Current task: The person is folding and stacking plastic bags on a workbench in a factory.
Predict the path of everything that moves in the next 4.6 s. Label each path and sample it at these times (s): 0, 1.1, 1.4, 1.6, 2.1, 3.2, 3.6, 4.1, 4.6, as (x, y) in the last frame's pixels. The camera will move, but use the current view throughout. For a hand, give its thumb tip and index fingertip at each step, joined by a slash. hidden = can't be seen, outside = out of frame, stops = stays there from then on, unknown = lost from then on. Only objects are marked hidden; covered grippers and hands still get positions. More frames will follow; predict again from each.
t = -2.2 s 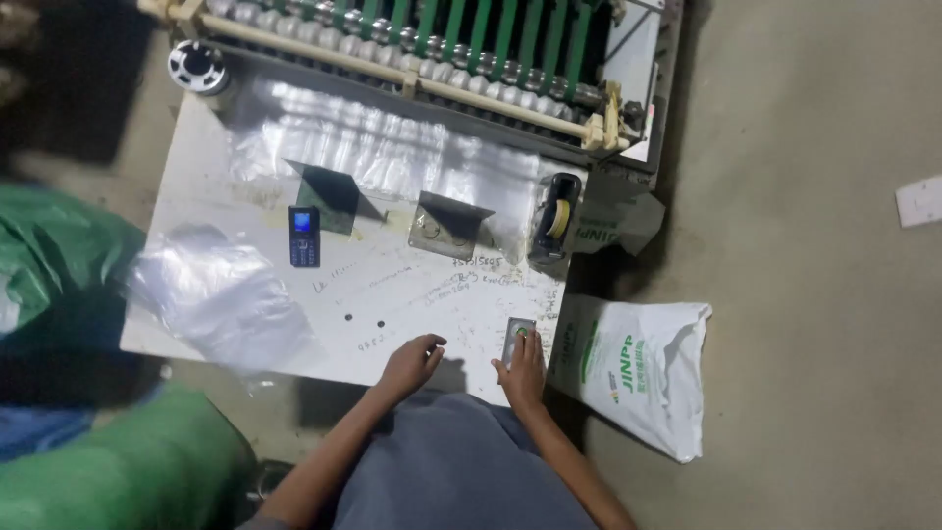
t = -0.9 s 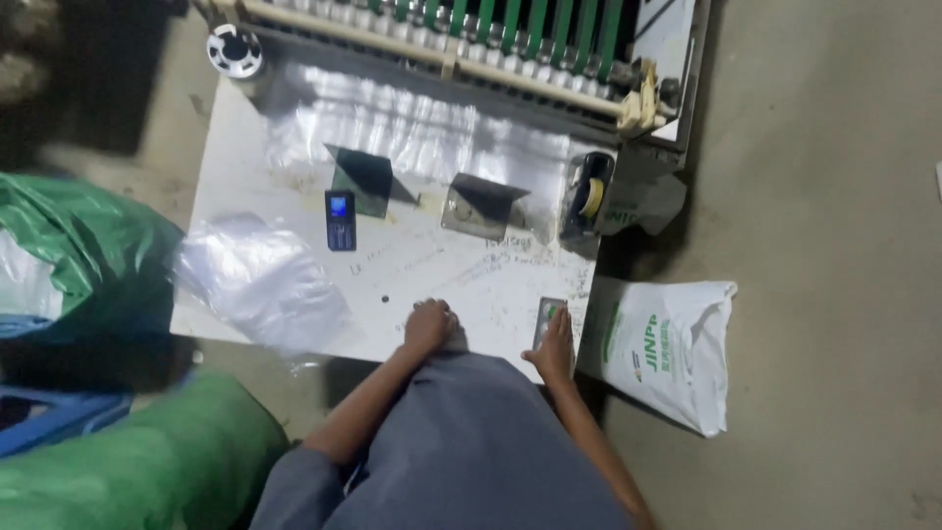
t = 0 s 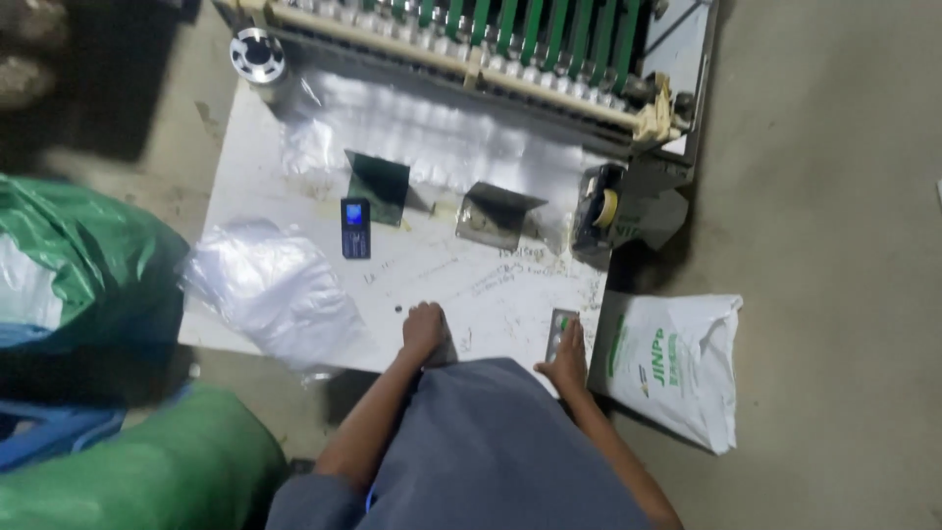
clear plastic bag: hidden hidden hidden hidden (541, 184) (461, 277) (467, 286) (478, 288) (482, 305)
left hand: (436, 322)/(435, 319) (436, 325)/(434, 317) (437, 325)/(435, 316) (437, 325)/(436, 317) (441, 330)/(437, 318) (429, 291)/(427, 297) (421, 300)/(413, 303) (411, 289)/(385, 291) (450, 323)/(441, 287)
right hand: (532, 370)/(572, 321) (529, 367)/(572, 316) (529, 366)/(572, 315) (529, 365)/(572, 316) (547, 215)/(543, 218) (508, 321)/(523, 325) (511, 322)/(514, 324) (557, 325)/(559, 331) (508, 314)/(514, 306)

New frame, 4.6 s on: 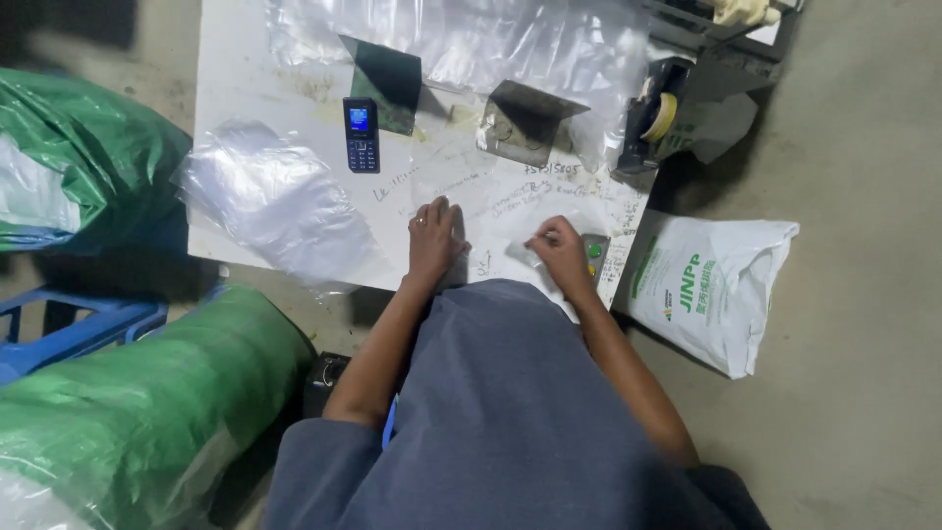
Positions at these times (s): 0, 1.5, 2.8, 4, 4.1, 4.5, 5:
clear plastic bag: hidden (595, 125) (621, 224) (495, 233) (488, 227) (479, 217) (509, 213)
left hand: (465, 246)/(456, 206) (466, 86)/(465, 92) (617, 195)/(605, 193) (443, 223)/(435, 229) (453, 231)/(445, 237) (463, 211)/(416, 181) (517, 55)/(512, 45)
right hand: (528, 242)/(536, 234) (611, 168)/(615, 181) (615, 284)/(598, 290) (570, 209)/(565, 207) (551, 210)/(552, 199) (492, 259)/(494, 241) (612, 133)/(619, 111)

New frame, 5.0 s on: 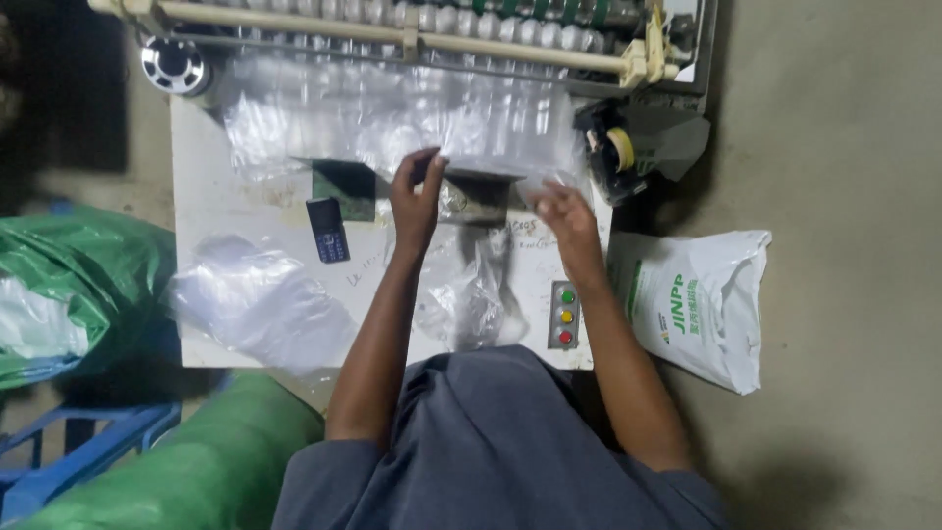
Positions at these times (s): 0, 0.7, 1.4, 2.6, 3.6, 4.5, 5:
clear plastic bag: (464, 291) (464, 264) (460, 278) (456, 283) (456, 283) hidden hidden
stack of clear plastic bags: hidden (514, 139) (514, 139) (514, 139) (490, 130) (570, 212) (585, 294)
stack of clear plastic bags: hidden (330, 123) (330, 123) (330, 123) (315, 122) (437, 257) (462, 268)
left hand: (440, 157)/(436, 147) (403, 268)/(378, 260) (404, 286)/(407, 295) (482, 333)/(429, 330) (239, 150)/(271, 169) (411, 275)/(407, 276) (546, 309)/(576, 266)
right hand: (542, 206)/(547, 184) (517, 265)/(525, 253) (469, 326)/(468, 301) (535, 315)/(538, 323) (552, 101)/(545, 128) (572, 253)/(578, 262) (599, 299)/(595, 311)

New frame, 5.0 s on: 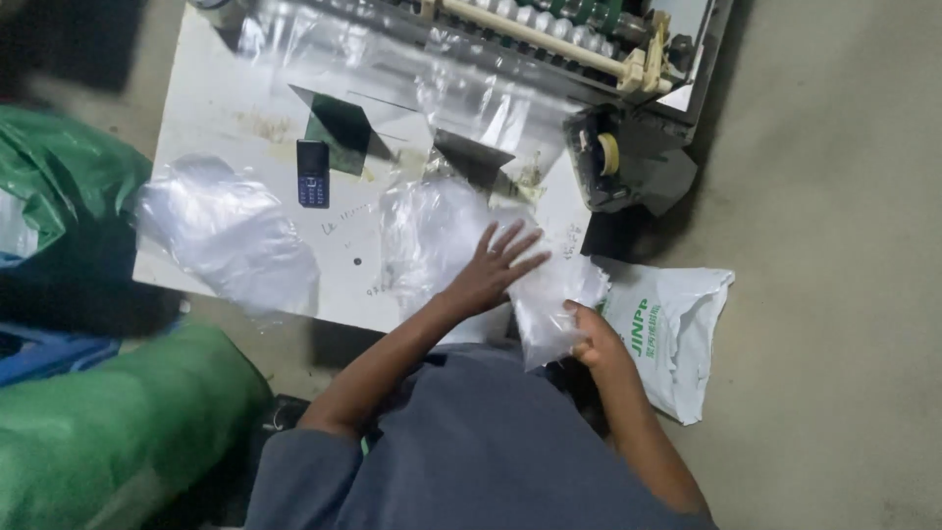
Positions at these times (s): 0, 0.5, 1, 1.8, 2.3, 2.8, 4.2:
stack of clear plastic bags: (552, 294) (519, 300) (502, 313) (525, 314) (519, 353) (514, 344) (498, 266)
left hand: (512, 297)/(546, 256) (509, 334)/(505, 318) (447, 295)/(450, 304) (431, 305)/(468, 305) (510, 337)/(501, 358) (490, 350)/(476, 330) (307, 307)/(278, 313)
right hand: (564, 300)/(559, 313) (547, 310)/(539, 300) (531, 327)/(527, 308) (550, 344)/(555, 328) (542, 333)/(525, 319) (518, 329)/(514, 326) (485, 291)/(501, 266)

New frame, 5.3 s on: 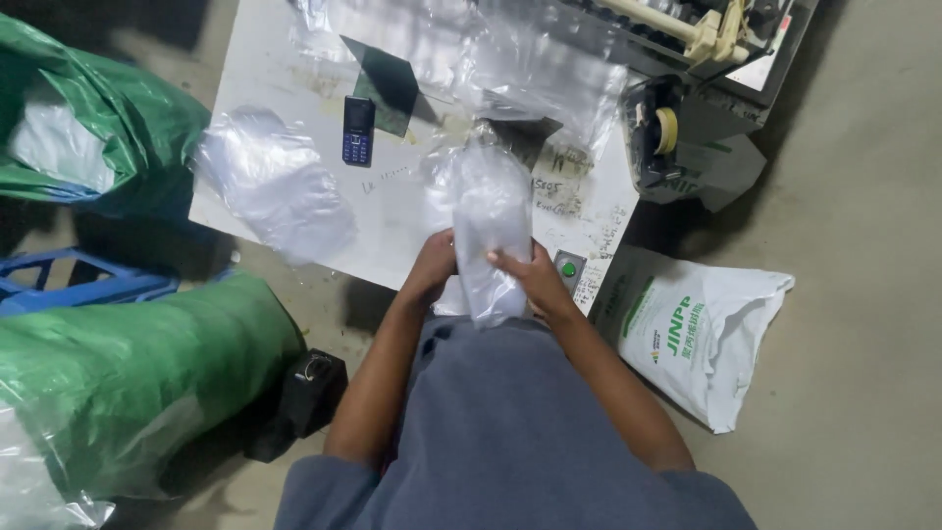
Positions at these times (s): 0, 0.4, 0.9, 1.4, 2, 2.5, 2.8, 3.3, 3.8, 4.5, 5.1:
stack of clear plastic bags: (493, 236) (503, 273) (557, 251) (552, 263) (552, 263) (552, 263) (552, 263) (552, 263) (551, 279) (551, 285) hidden
stack of clear plastic bags: (449, 199) (449, 199) (449, 199) (449, 199) (449, 199) (449, 199) (449, 199) (449, 199) (482, 221) (490, 232) (552, 294)
clear plastic bag: hidden hidden hidden (571, 164) (532, 157) (516, 214) (504, 228) (519, 272) (551, 277) (555, 280) hidden
left hand: (483, 228)/(480, 242) (483, 217)/(482, 233) (593, 283)/(588, 275) (577, 181)/(570, 188) (476, 117)/(478, 131) (439, 103)/(432, 115) (405, 196)/(400, 202) (519, 290)/(519, 278) (448, 231)/(418, 219) (494, 243)/(472, 249) (513, 327)/(477, 354)
right hand: (483, 259)/(499, 241) (516, 286)/(501, 250) (556, 304)/(549, 290) (605, 231)/(600, 227) (597, 169)/(599, 165) (576, 304)/(573, 299) (599, 261)/(597, 255) (503, 253)/(505, 237) (558, 282)/(569, 266) (572, 289)/(582, 282) (577, 252)/(572, 239)

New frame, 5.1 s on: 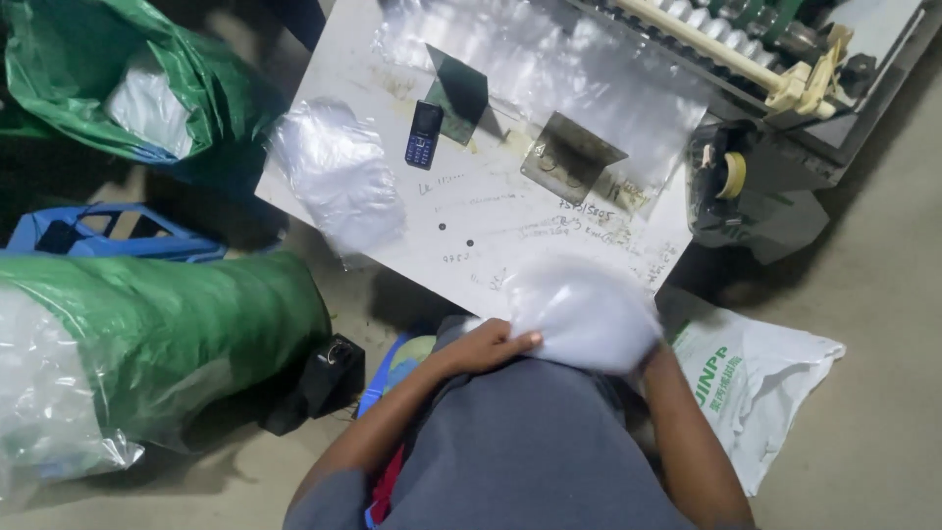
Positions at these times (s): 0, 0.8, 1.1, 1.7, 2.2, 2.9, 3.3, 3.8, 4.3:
stack of clear plastic bags: hidden hidden hidden (571, 285) (546, 288) (529, 290) (495, 307) (525, 286) (506, 290)
stack of clear plastic bags: (578, 314) (562, 328) (563, 265) (682, 272) (548, 279) (530, 283) (507, 291) (543, 268) (523, 269)
clear plastic packing bag: hidden hidden hidden hidden hidden (328, 169) (328, 169) (327, 163) (348, 178)
left hand: (536, 340)/(495, 361) (536, 316)/(512, 284) (564, 250)/(549, 247) (548, 284)/(551, 279) (525, 292)/(524, 260) (513, 292)/(520, 258) (465, 261)/(465, 254) (380, 204)/(373, 215) (426, 214)/(416, 213)
right hand: (610, 276)/(606, 262) (577, 308)/(564, 278) (570, 290)/(580, 282) (675, 290)/(697, 290) (550, 291)/(575, 273) (515, 279)/(546, 280) (524, 302)/(540, 291) (555, 286)/(569, 274) (541, 275)/(545, 270)

